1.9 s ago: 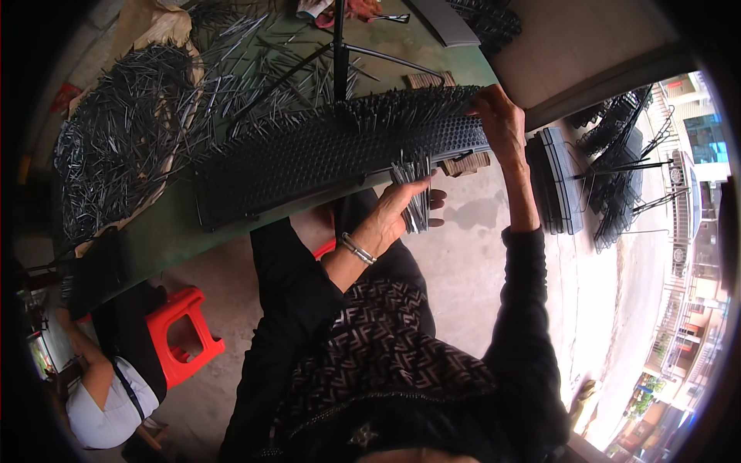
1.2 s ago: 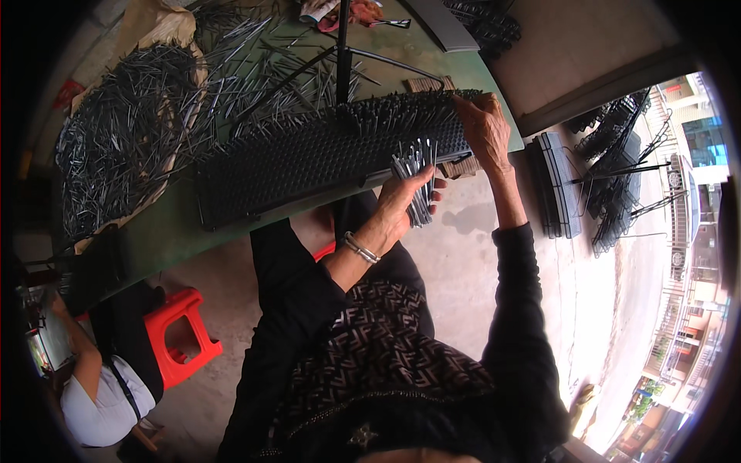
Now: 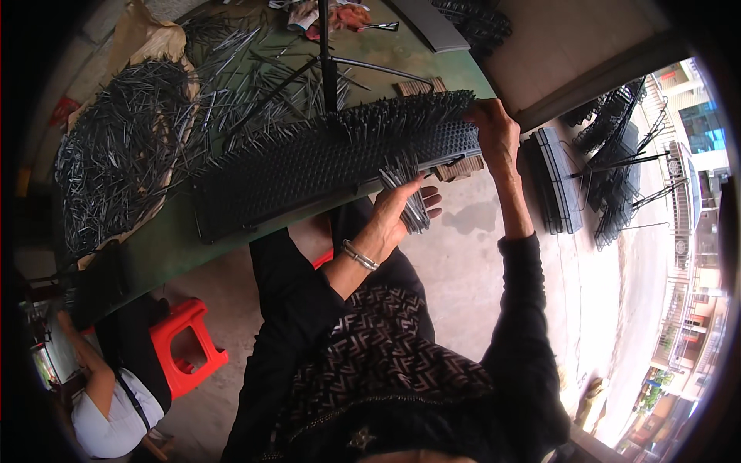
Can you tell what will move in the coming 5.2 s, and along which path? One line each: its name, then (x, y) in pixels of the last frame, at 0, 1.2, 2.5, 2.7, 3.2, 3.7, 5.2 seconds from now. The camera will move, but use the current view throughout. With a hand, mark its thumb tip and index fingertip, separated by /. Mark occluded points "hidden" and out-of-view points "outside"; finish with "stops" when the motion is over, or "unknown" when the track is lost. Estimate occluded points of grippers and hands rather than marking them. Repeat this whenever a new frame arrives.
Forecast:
left hand: (420, 175)/(424, 175) (424, 170)/(427, 173) (419, 171)/(426, 171) (418, 172)/(425, 173) (418, 172)/(424, 172) (440, 183)/(445, 181) (433, 176)/(439, 177)
right hand: (478, 107)/(476, 105) (455, 115)/(457, 112) (493, 104)/(488, 103) (490, 102)/(485, 101) (469, 108)/(468, 99) (441, 165)/(439, 165) (512, 114)/(510, 113)

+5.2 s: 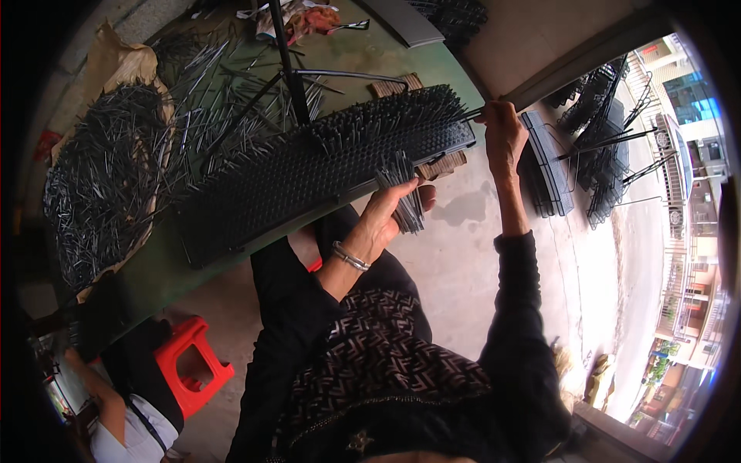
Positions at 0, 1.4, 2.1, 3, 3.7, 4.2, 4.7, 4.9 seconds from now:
left hand: (415, 178)/(422, 178) (425, 174)/(429, 176) (429, 176)/(431, 175) (418, 174)/(419, 178) (428, 176)/(428, 181) (428, 175)/(429, 179) (431, 183)/(434, 183) (432, 188)/(434, 187)
right hand: (492, 106)/(490, 105) (450, 139)/(453, 144) (483, 145)/(478, 146) (495, 120)/(494, 119) (483, 117)/(480, 119) (474, 129)/(478, 130) (446, 158)/(442, 162) (446, 161)/(443, 164)

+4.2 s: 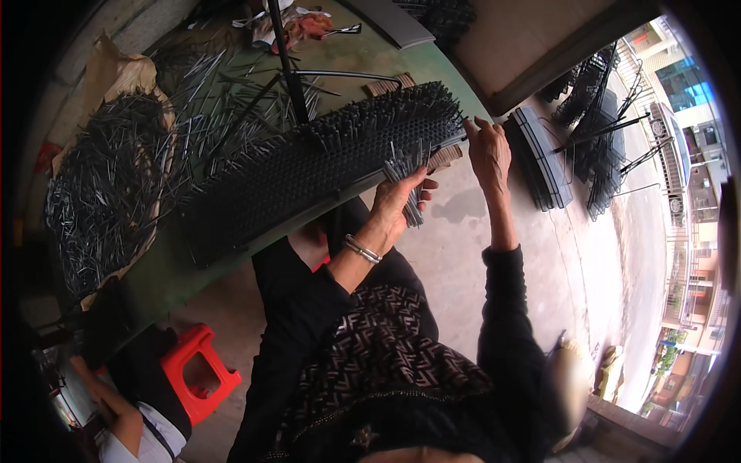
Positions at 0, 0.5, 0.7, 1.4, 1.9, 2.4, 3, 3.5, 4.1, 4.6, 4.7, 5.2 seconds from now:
bundle of thin metal rods: (408, 183) (405, 187) (403, 190) (401, 186) (398, 183) (398, 184) (398, 182) (397, 183) (403, 189) (393, 186) stops
left hand: (424, 168)/(426, 171) (428, 175)/(431, 175) (429, 180)/(431, 179) (413, 166)/(420, 164) (410, 168)/(416, 166) (411, 167)/(413, 169) (412, 166)/(417, 169) (417, 169)/(422, 170) (428, 185)/(431, 179) (415, 171)/(417, 172) stops
right hand: (466, 121)/(471, 122) (441, 149)/(437, 154) (441, 153)/(438, 156) (474, 96)/(472, 93) (464, 97)/(462, 98) (456, 99)/(456, 96) (457, 102)/(460, 99) (431, 132)/(434, 142) (438, 158)/(434, 160) (472, 118)/(468, 119) (475, 105)/(472, 102) (469, 94)/(466, 94)

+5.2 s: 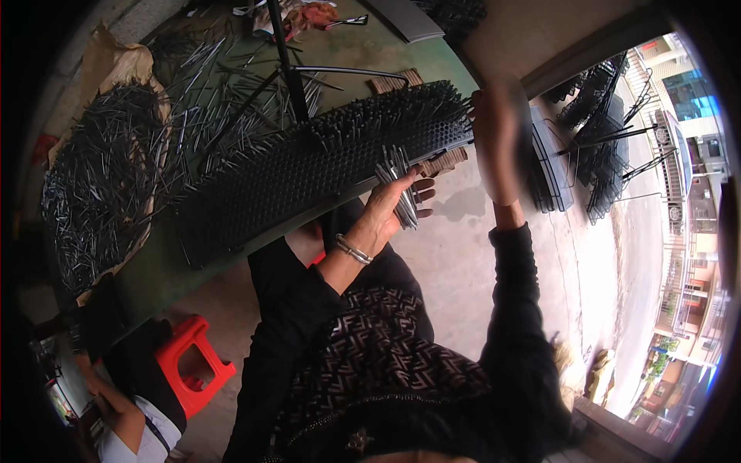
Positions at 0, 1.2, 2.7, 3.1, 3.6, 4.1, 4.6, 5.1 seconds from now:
bundle of thin metal rods: (398, 186) (403, 185) (404, 186) (402, 187) (407, 187) (410, 197) (399, 189) (401, 188)
left hand: (416, 170)/(423, 170) (422, 169)/(424, 173) (418, 173)/(423, 173) (418, 173)/(421, 174) (428, 174)/(430, 175) (435, 185)/(437, 183) (423, 172)/(426, 172) (414, 169)/(423, 170)
right hand: (481, 98)/(478, 97) (453, 123)/(455, 116) (496, 112)/(493, 111) (480, 111)/(479, 111) (472, 124)/(474, 119) (450, 157)/(444, 164) (493, 126)/(490, 125) (493, 109)/(492, 109)

